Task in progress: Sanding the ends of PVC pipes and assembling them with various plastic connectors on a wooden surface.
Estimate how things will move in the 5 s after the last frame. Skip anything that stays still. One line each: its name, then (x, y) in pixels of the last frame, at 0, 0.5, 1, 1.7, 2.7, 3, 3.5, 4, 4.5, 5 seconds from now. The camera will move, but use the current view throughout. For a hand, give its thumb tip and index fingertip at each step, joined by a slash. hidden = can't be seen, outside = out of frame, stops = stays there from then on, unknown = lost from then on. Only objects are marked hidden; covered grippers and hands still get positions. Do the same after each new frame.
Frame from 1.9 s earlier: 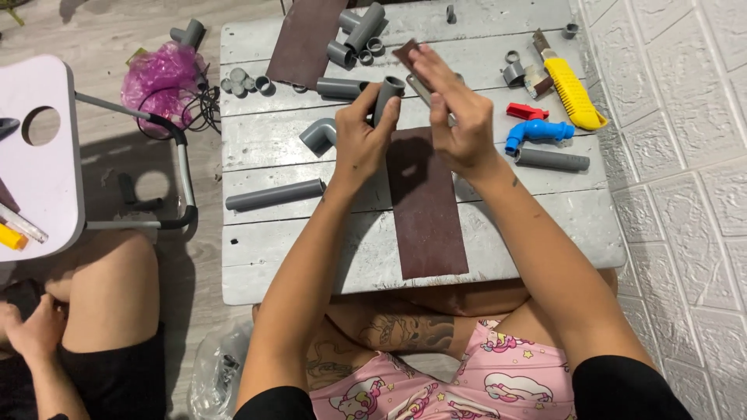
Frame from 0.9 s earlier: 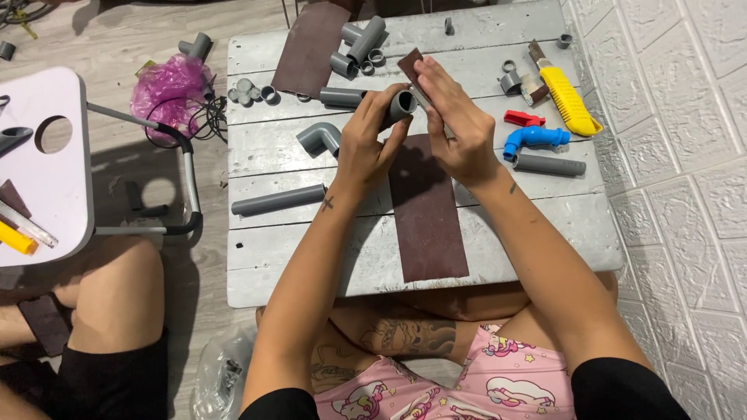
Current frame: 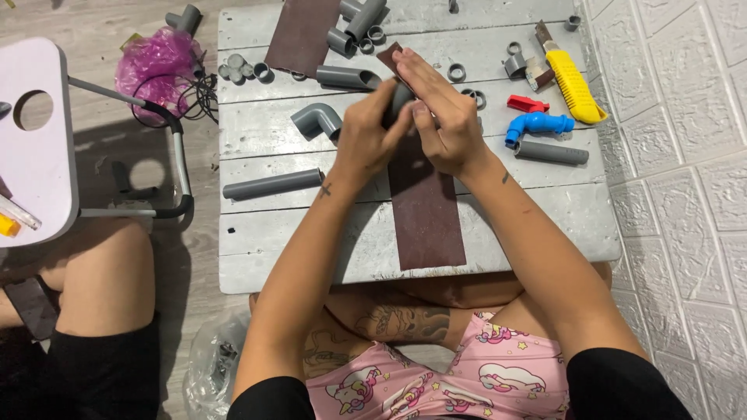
wider gray PVC pipe: (397, 103) (390, 95) (395, 105) (390, 99) (388, 99) (376, 92) (360, 86) (345, 83) (380, 92) (385, 95)
small folded brown sandpaper: (394, 62) (395, 57) (392, 62) (391, 63) (390, 64) (417, 68) (414, 80) (405, 74) (402, 54) (402, 69)
left hand: (407, 100)/(398, 81) (409, 101)/(401, 83) (407, 99)/(402, 90) (410, 101)/(403, 96) (406, 98)/(398, 98) (386, 87)/(385, 91) (390, 79)/(384, 65) (382, 72)/(371, 62) (402, 84)/(390, 97) (404, 91)/(391, 99)
right hand: (417, 99)/(401, 64) (418, 98)/(402, 63) (419, 98)/(399, 64) (417, 97)/(398, 66) (417, 96)/(393, 67) (439, 68)/(413, 51) (437, 63)/(412, 56) (418, 76)/(417, 53) (429, 77)/(413, 63) (413, 80)/(410, 70)

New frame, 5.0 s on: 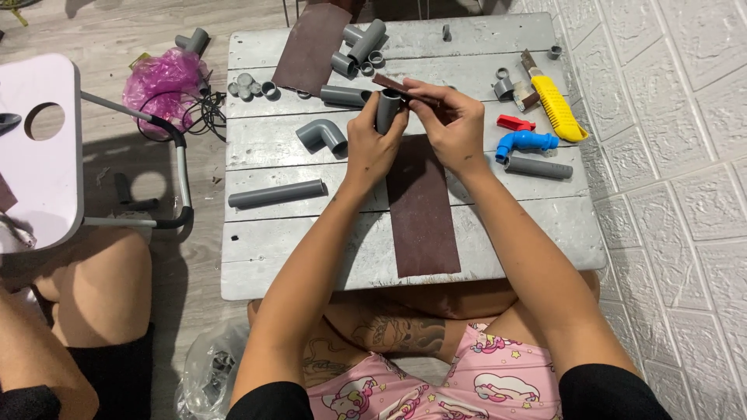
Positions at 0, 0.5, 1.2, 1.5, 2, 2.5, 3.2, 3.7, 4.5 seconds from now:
wider gray PVC pipe: (386, 112) (354, 101) (363, 102) (376, 99) (378, 128) (379, 155) (389, 150) (456, 154) (444, 196)
small folded brown sandpaper: (402, 90) (394, 99) (419, 88) (422, 106) stops
left hand: (404, 109)/(392, 117) (381, 92)/(377, 83) (378, 95)/(378, 74) (384, 97)/(379, 65) (345, 112)/(352, 65) (535, 166)/(540, 103) (438, 294)/(439, 275) (431, 287)/(425, 260) (453, 268)/(407, 234)
right hand: (412, 100)/(410, 90) (413, 114)/(399, 96) (401, 108)/(412, 68) (390, 140)/(393, 116) (368, 161)/(356, 108) (729, 138)/(642, 90) (416, 156)/(416, 132) (466, 185)/(437, 167) (426, 213)/(430, 197)

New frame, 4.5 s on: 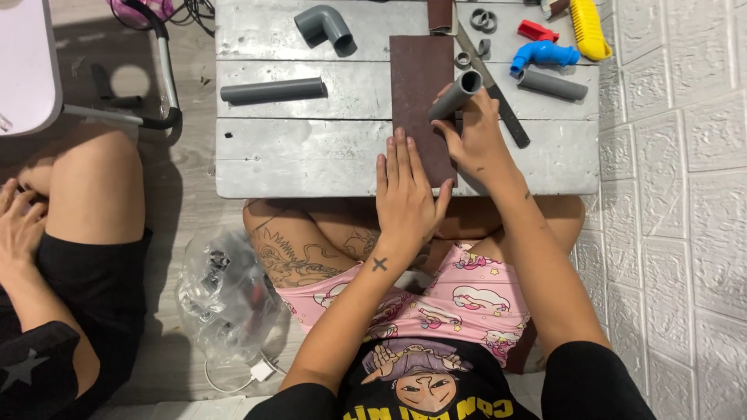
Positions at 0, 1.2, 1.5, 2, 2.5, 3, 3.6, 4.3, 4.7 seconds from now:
wider gray PVC pipe: (455, 96) (456, 68) (422, 61) (425, 54) (425, 54) (425, 54) (420, 42) (385, 9) (383, 10)
long brown sandpaper sheet: (423, 112) (423, 112) (423, 112) (423, 112) (423, 112) (423, 112) (423, 112) (454, 111) (449, 115)
left hand: (453, 178)/(410, 140) (451, 178)/(411, 138) (452, 179)/(410, 139) (453, 180)/(412, 140) (453, 181)/(411, 141) (455, 182)/(413, 141) (460, 183)/(419, 142) (464, 190)/(437, 144) (476, 186)/(437, 143)
right hand: (432, 119)/(438, 102) (426, 92)/(437, 78) (403, 91)/(418, 66) (453, 116)/(484, 68) (485, 274)/(479, 283) (461, 162)/(468, 140) (401, 71)/(413, 48) (376, 49)/(388, 20) (460, 188)/(464, 183)

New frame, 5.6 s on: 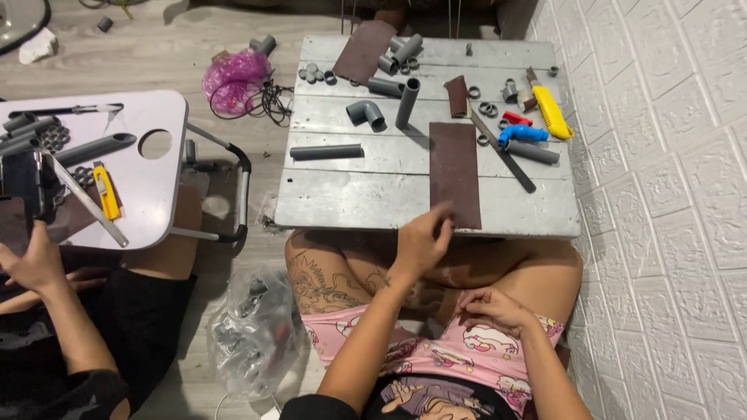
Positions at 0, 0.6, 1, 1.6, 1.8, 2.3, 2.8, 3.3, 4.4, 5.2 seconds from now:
wider gray PVC pipe: (407, 104) (407, 104) (407, 104) (407, 104) (407, 104) (407, 104) (406, 104) (468, 142) (460, 128) (402, 92)
left hand: (449, 223)/(453, 206) (441, 206)/(448, 203) (418, 195)/(423, 191) (427, 171)/(425, 170) (428, 171)/(424, 173) (435, 187)/(432, 182) (442, 229)/(439, 202) (453, 207)/(443, 180) (449, 205)/(446, 181) (475, 209)/(467, 180)
right hand: (464, 307)/(462, 307) (484, 233)/(480, 223) (441, 213)/(452, 181) (449, 207)/(450, 194) (461, 200)/(460, 192) (445, 161)/(448, 148) (395, 123)/(397, 102) (444, 152)/(451, 143) (445, 154)/(445, 136) (400, 121)/(397, 107)

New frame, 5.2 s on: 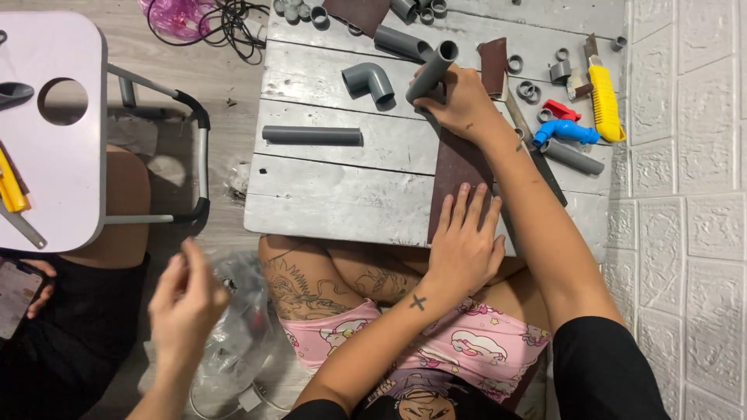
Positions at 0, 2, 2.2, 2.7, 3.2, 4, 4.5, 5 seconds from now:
left hand: (500, 236)/(497, 199) (600, 336)/(664, 237) outside/(696, 367) (503, 292)/(500, 282) (370, 186)/(377, 185) (464, 262)/(477, 252) (464, 264)/(475, 253) (466, 261)/(471, 253)
right hand: (417, 101)/(415, 79) (475, 298)/(480, 258) (543, 288)/(539, 242) (603, 289)/(574, 261) (518, 274)/(501, 263) (492, 278)/(480, 272) (487, 276)/(475, 270) (480, 260)/(472, 250)

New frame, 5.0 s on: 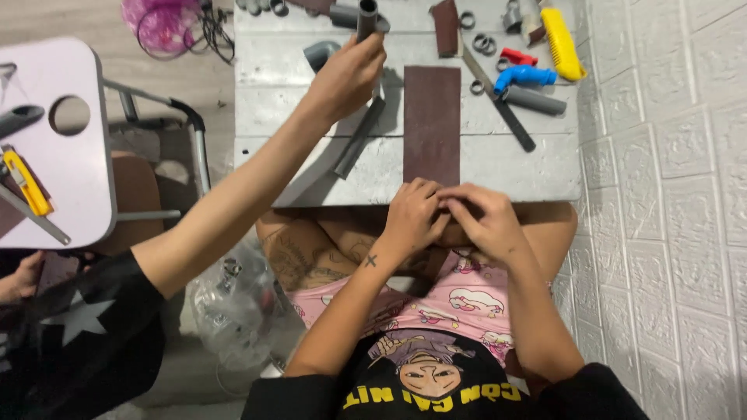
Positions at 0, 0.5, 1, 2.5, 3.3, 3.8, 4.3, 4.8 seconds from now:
narrower gray PVC pipe: (360, 138) (360, 138) (345, 119) (441, 143) (431, 93) (415, 63) (421, 98) (414, 68)
long brown sandpaper sheet: (432, 132) (431, 129) (425, 116) stops
left hand: (443, 212)/(446, 204) (411, 184)/(412, 167) (335, 151)/(334, 124) (439, 210)/(425, 173) stops
right hand: (445, 201)/(437, 194) (431, 159)/(429, 138) (425, 153)/(423, 132) (426, 161)/(431, 148) (421, 120)/(430, 106) (409, 99)/(417, 82) (418, 126)/(422, 113) (414, 104)/(422, 69)

